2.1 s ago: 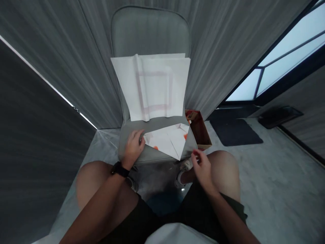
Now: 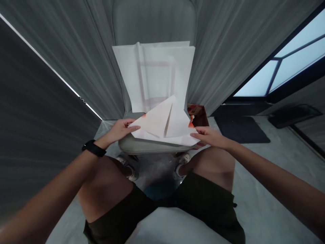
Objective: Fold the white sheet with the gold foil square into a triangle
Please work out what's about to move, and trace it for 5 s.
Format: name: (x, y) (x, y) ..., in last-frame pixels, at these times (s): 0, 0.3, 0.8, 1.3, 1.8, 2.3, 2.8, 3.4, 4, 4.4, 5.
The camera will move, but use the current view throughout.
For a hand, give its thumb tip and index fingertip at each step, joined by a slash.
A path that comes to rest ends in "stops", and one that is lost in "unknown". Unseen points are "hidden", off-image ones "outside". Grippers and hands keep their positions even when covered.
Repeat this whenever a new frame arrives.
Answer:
folded white paper with orange corners: (165, 124) (162, 129) (169, 133) (168, 132) (168, 130) (168, 129) (168, 129) (168, 130) stops
left hand: (141, 127)/(141, 126) (142, 127)/(143, 125) (146, 135)/(149, 131) (159, 156)/(162, 149) (160, 156)/(164, 154) (162, 150)/(162, 151) (162, 150)/(161, 152) (163, 156)/(164, 156) (163, 152)/(163, 152) (163, 149)/(162, 148) (163, 154)/(164, 159)
right hand: (190, 136)/(189, 139) (178, 138)/(180, 139) (172, 150)/(171, 153) (175, 159)/(172, 147) (171, 154)/(167, 152) (169, 147)/(170, 150) (170, 149)/(169, 150) (172, 154)/(169, 155) (174, 149)/(174, 152) (168, 148)/(169, 154) (167, 150)/(169, 158)

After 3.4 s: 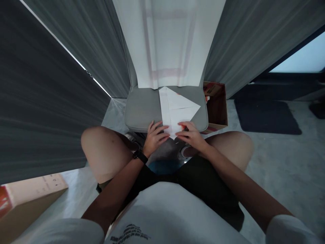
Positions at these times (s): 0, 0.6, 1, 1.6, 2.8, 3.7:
folded white paper with orange corners: (176, 110) (176, 109) (177, 109) (175, 111) (170, 112) (166, 113)
left hand: (168, 136)/(169, 137) (168, 132)/(168, 133) (168, 129)/(168, 129) (168, 134)/(169, 139) (166, 133)/(167, 137) (162, 132)/(162, 141)
right hand: (177, 136)/(175, 136) (180, 131)/(181, 134) (174, 128)/(175, 135) (173, 131)/(174, 139) (171, 131)/(173, 138) (164, 132)/(168, 138)

